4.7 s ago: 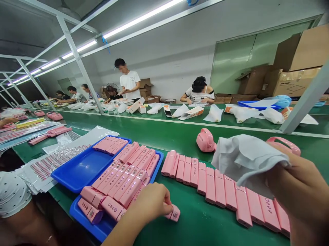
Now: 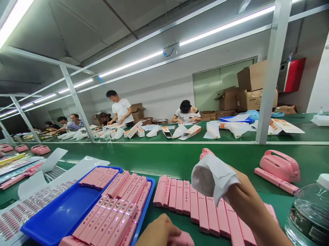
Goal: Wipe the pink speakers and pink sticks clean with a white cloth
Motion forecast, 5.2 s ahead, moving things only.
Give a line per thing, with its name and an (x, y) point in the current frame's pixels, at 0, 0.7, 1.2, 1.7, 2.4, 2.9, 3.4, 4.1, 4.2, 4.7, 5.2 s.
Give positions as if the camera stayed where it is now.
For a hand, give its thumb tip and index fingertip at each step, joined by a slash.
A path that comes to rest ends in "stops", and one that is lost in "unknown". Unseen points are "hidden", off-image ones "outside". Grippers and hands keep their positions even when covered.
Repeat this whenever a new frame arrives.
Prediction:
white cloth: (212, 178) (218, 179) (217, 182) (187, 193) (176, 218) hidden hidden (216, 180) (217, 181) (208, 182) (211, 182)
pink stick: hidden hidden hidden hidden hidden hidden (121, 173) (147, 203) (151, 209) (182, 244) (180, 244)
right hand: (217, 172)/(218, 183) (222, 173)/(215, 182) (208, 170)/(200, 164) (200, 169)/(193, 167) (195, 204)/(191, 205) unknown

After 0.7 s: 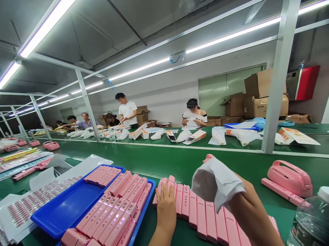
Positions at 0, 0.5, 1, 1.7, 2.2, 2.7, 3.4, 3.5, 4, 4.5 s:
white cloth: (215, 182) (214, 186) (185, 193) (172, 213) hidden hidden (214, 184) (215, 185) (206, 185) (209, 186)
pink stick: hidden hidden hidden hidden hidden (125, 172) (147, 202) (151, 208) (178, 245) (176, 245)
left hand: (166, 197)/(172, 185) (172, 182)/(177, 176) (170, 176)/(169, 184) (166, 183)/(158, 189) (133, 175)/(130, 173) (129, 172)/(129, 173) (180, 243)/outside (183, 244)/outside (175, 226)/(182, 227) outside/(181, 244)
right hand: (218, 176)/(212, 185) (206, 173)/(199, 167) (199, 172)/(192, 170) (191, 202)/(188, 205) unknown

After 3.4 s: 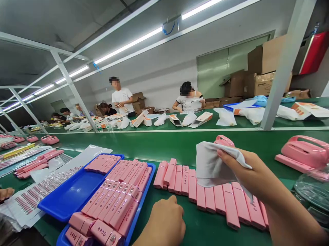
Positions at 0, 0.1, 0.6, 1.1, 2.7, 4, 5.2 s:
white cloth: (216, 164) (216, 164) (207, 165) (210, 166) (217, 146) (205, 170) hidden
pink stick: (147, 185) (151, 190) (179, 219) (177, 219) (197, 164) (166, 154) (169, 157)
left hand: (181, 218)/(182, 223) (184, 219)/(185, 223) (176, 204)/(182, 203) (173, 237)/(182, 217) (193, 161)/(200, 156) (144, 144)/(169, 142) (144, 150)/(171, 145)
right hand: (217, 152)/(215, 161) (216, 152)/(213, 159) (205, 153)/(205, 161) (211, 152)/(212, 162) (212, 154)/(206, 133) (210, 153)/(211, 170) unknown

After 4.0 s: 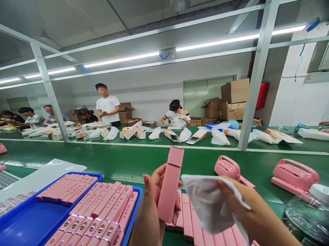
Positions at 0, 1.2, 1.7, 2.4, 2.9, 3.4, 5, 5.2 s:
white cloth: (211, 202) hidden (218, 216) (223, 207) (226, 188) (172, 219) (166, 187) (176, 176)
pink stick: (171, 183) (176, 189) (177, 200) (183, 208) (195, 205) (164, 182) hidden (166, 166)
left hand: (147, 171)/(171, 165) (148, 181)/(173, 169) (170, 176)/(183, 191) (180, 183)/(188, 190) (175, 174)/(201, 184) (148, 166)/(166, 167) unknown

